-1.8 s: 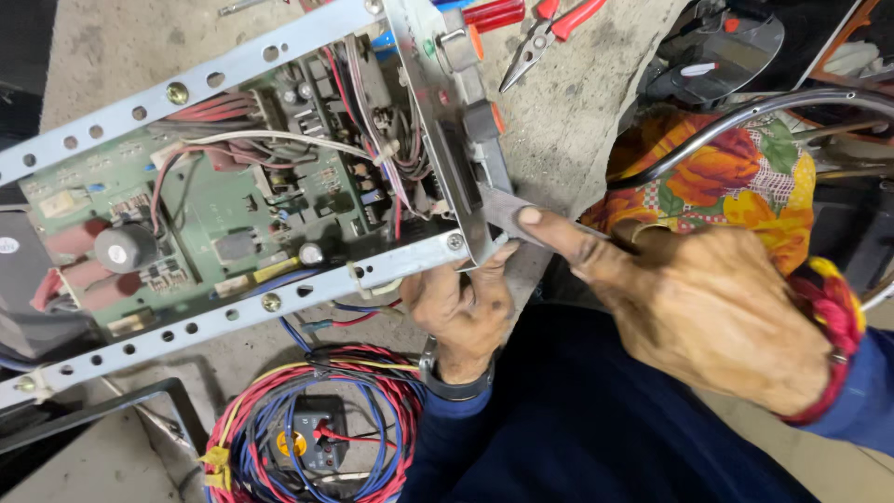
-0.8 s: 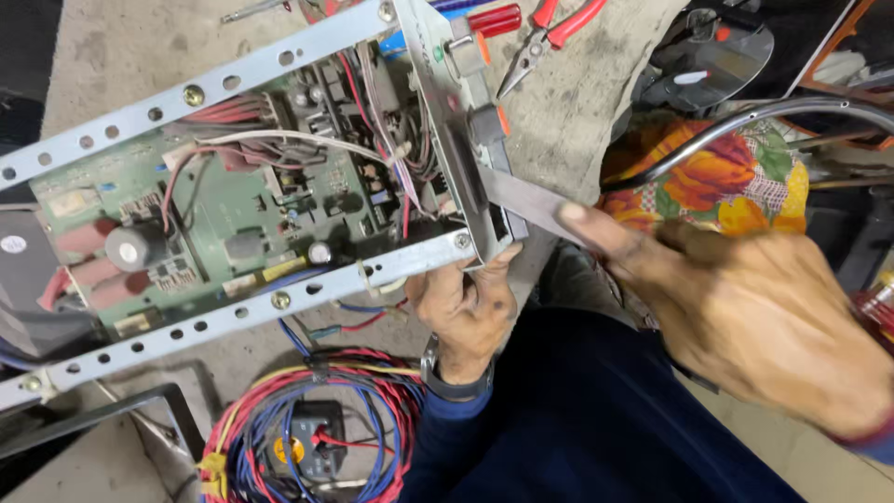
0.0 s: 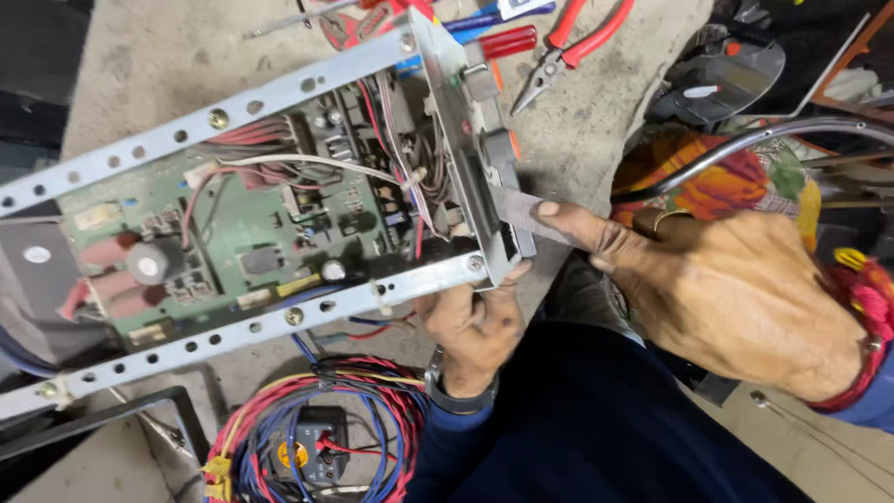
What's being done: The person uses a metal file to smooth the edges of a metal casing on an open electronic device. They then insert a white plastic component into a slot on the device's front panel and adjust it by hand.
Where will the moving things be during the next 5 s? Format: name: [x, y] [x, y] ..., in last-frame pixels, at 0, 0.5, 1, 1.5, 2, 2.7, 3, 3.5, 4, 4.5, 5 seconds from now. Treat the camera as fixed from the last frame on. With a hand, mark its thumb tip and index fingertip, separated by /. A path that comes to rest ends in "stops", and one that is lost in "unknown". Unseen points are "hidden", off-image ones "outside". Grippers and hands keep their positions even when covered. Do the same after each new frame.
flat metal file: [528, 215] [585, 215] [558, 231] [534, 195] [583, 244] [587, 232] [580, 224] [514, 219] [577, 219] [574, 227] [518, 208]
open electronic device in metal casing: [251, 221] [259, 210] [240, 210] [245, 202] [240, 203] [248, 194] [246, 203] [239, 228] [263, 210] [216, 212] [222, 211]
left hand: [511, 260]/[512, 247] [514, 255]/[514, 244] [507, 251]/[505, 238] [510, 237]/[501, 222] [508, 236]/[504, 228] [504, 233]/[495, 219] [506, 231]/[499, 227] [515, 230]/[495, 214] [524, 243]/[502, 227] [531, 252]/[511, 245] [525, 247]/[509, 248]
right hand: [659, 291]/[595, 224] [670, 290]/[595, 218] [670, 313]/[594, 236] [656, 298]/[594, 218] [665, 323]/[603, 238] [649, 295]/[601, 224] [665, 289]/[594, 216] [638, 296]/[572, 227] [656, 297]/[599, 223] [659, 324]/[617, 242] [627, 270]/[573, 206]

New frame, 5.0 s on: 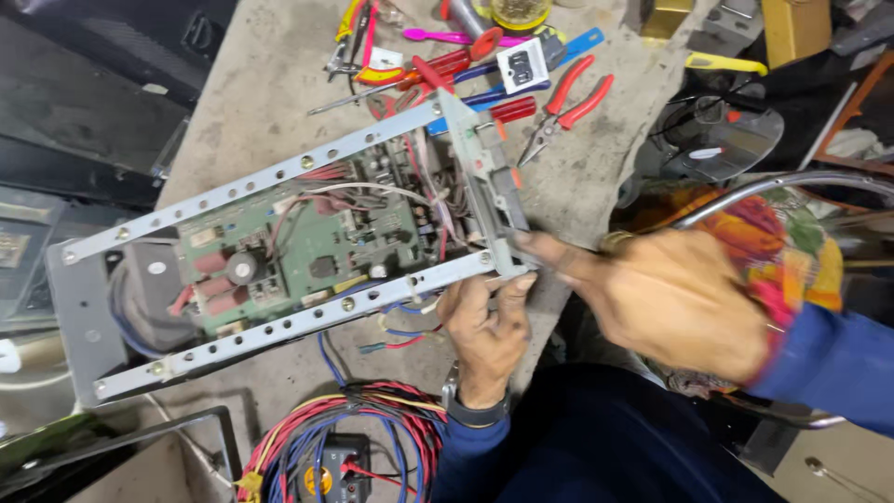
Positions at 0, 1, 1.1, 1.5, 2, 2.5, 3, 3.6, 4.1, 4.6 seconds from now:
flat metal file: [520, 247] [516, 222] [560, 242] [546, 233] [539, 247] [524, 234] [536, 254] [503, 232] [580, 253] [519, 210]
open electronic device in metal casing: [296, 245] [291, 240] [296, 248] [302, 243] [294, 239] [295, 241] [287, 242] [291, 244] [317, 243] [293, 221]
left hand: [524, 274]/[512, 277] [522, 264]/[507, 262] [518, 260]/[508, 259] [512, 265]/[503, 252] [515, 260]/[503, 254] [510, 259]/[489, 248] [507, 253]/[489, 244] [519, 264]/[496, 248] [518, 256]/[500, 255] [514, 256]/[500, 262]
right hand: [614, 296]/[565, 245] [595, 268]/[546, 216] [648, 287]/[587, 232] [638, 282]/[571, 230] [636, 308]/[574, 250] [628, 288]/[564, 236] [617, 309]/[561, 248] [604, 288]/[542, 235] [644, 311]/[580, 252] [608, 260]/[564, 215]

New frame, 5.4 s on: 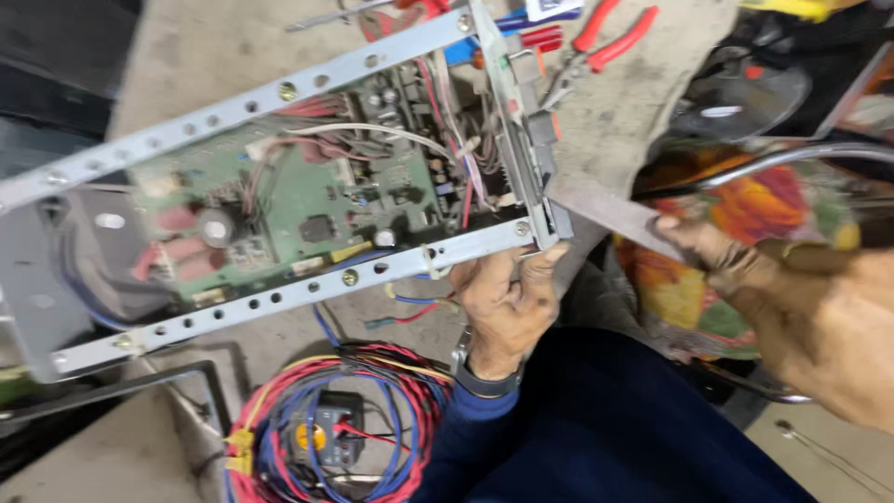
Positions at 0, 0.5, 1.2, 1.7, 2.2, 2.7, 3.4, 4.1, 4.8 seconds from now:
flat metal file: [631, 221] [709, 208] [539, 209] [569, 224] [554, 210] [526, 209] [556, 242] [595, 241] [591, 221]
open electronic device in metal casing: [291, 198] [250, 182] [272, 214] [262, 228] [259, 209] [275, 206] [278, 205] [290, 197] [290, 187]
left hand: [545, 236]/[525, 235] [514, 231]/[488, 238] [529, 253]/[509, 246] [536, 255]/[516, 252] [530, 261]/[516, 246] [522, 249]/[508, 235] [532, 238]/[518, 225] [538, 239]/[522, 230] [527, 231]/[511, 225]
right hand: [675, 268]/[628, 217] [764, 294]/[741, 229] [621, 266]/[569, 208] [663, 285]/[594, 223] [654, 276]/[591, 217] [635, 274]/[587, 215] [647, 311]/[597, 241] [663, 293]/[613, 227] [662, 288]/[614, 227]

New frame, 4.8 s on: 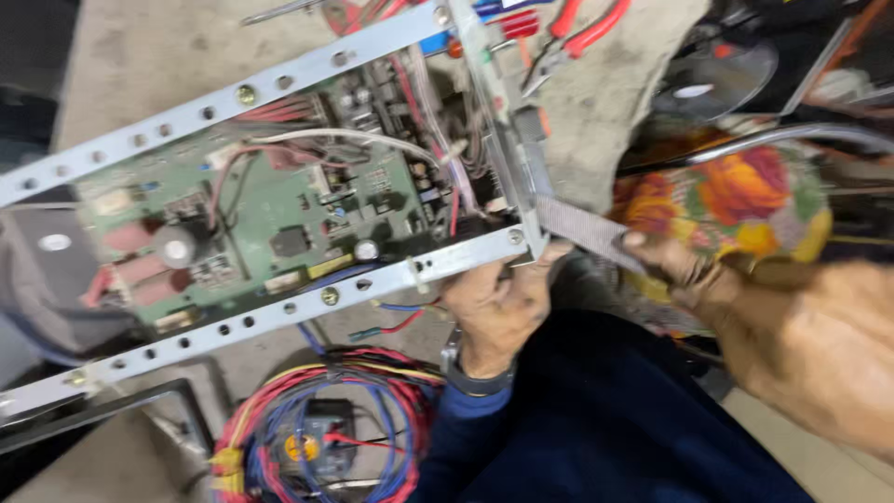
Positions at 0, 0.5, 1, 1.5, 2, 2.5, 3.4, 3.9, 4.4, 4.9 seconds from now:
flat metal file: [598, 233] [540, 206] [601, 232] [588, 195] [820, 120] [708, 17] [757, 36] [757, 39] [763, 36] [738, 246]
open electronic device in metal casing: [279, 203] [269, 211] [285, 209] [269, 208] [223, 214] [258, 303] [332, 339] [478, 362] [549, 309] [540, 327]
left hand: [533, 246]/[517, 240] [545, 253]/[523, 237] [539, 241]/[507, 227] [551, 250]/[527, 255] [580, 266]/[508, 252] [594, 319]/[558, 303] [589, 382]/[528, 385] [558, 356]/[521, 350] [558, 333]/[513, 325] [569, 317]/[528, 325]
right hand: [672, 303]/[623, 240] [644, 289]/[593, 230] [669, 292]/[633, 248] [682, 258]/[628, 203] [832, 211]/[830, 119] [731, 107]/[726, 88] [753, 134]/[762, 122] [761, 75]/[750, 73] [739, 115]/[749, 83] [817, 243]/[771, 222]

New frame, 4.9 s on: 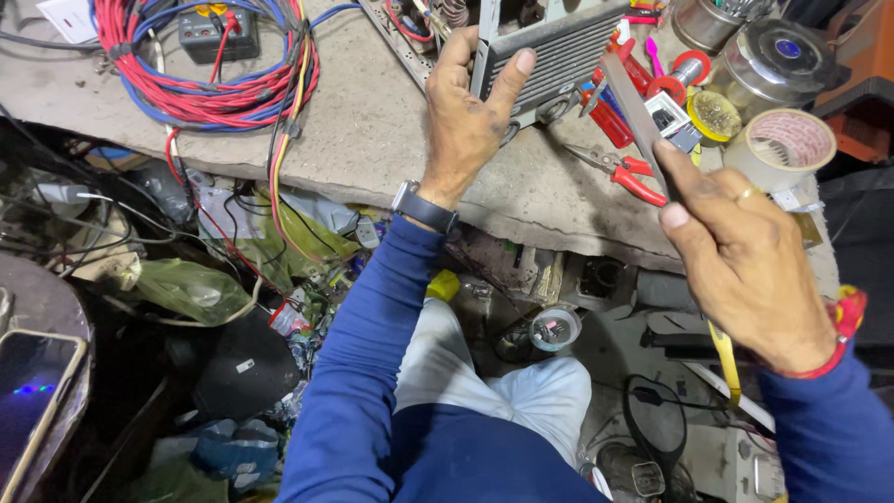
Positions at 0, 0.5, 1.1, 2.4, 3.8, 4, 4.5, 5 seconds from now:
flat metal file: [643, 126] [610, 92] [566, 106] [622, 150] [590, 124] [631, 150] [689, 186] [614, 125]
open electronic device in metal casing: [510, 42] [462, 9] [447, 3] [469, 21] [460, 15] [462, 16] outside outside
left hand: [526, 61]/[504, 43] [534, 69]/[504, 62] [538, 76]/[505, 69] [536, 94]/[507, 85] [546, 89]/[512, 74] [533, 88]/[500, 77] [530, 71]/[494, 68] [520, 62]/[489, 48]
right hand: [663, 213]/[668, 146] [617, 138]/[594, 76] [590, 145]/[570, 86] [597, 158]/[579, 94] [590, 149]/[569, 99] [650, 205]/[634, 139] [688, 235]/[698, 168] [648, 173]/[637, 104]

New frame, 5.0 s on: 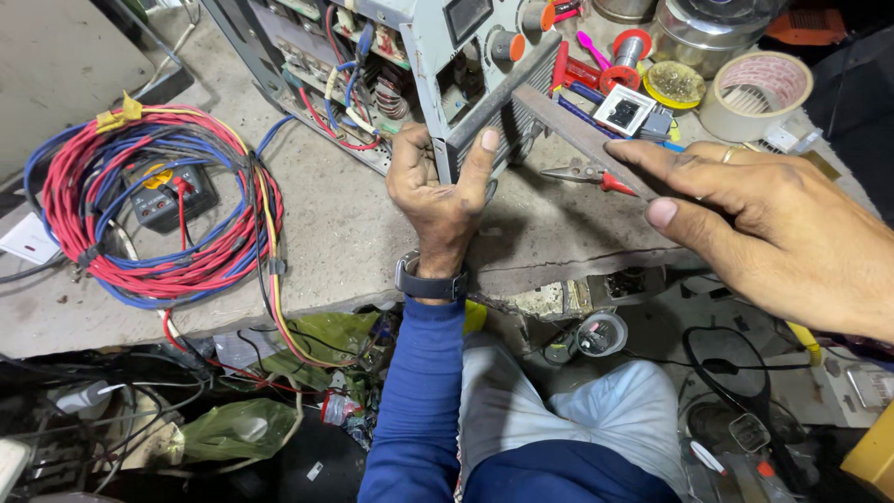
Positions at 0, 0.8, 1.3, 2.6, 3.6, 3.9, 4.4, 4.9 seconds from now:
flat metal file: [587, 140] [618, 206] [519, 188] stops
open electronic device in metal casing: [398, 56] [411, 75] [425, 88] [389, 100] [367, 108] [370, 92] [338, 52] [329, 32]
white plastic socket: [623, 110] [623, 110] [623, 110] [482, 56] [491, 40] [473, 48] stops
left hand: [484, 136]/[448, 130] [430, 142]/[436, 147] [414, 142]/[426, 153] [439, 131]/[447, 122] [423, 143]/[421, 103] [461, 142]/[420, 102] [465, 130]/[435, 80] [474, 134]/[427, 75]
right hand: [654, 206]/[615, 139] [626, 230]/[607, 196] [761, 125]/[764, 94] [472, 123]/[503, 42] [500, 73]/[495, 1] [488, 82]/[485, 19] [484, 75]/[486, 18] [473, 84]/[479, 18]

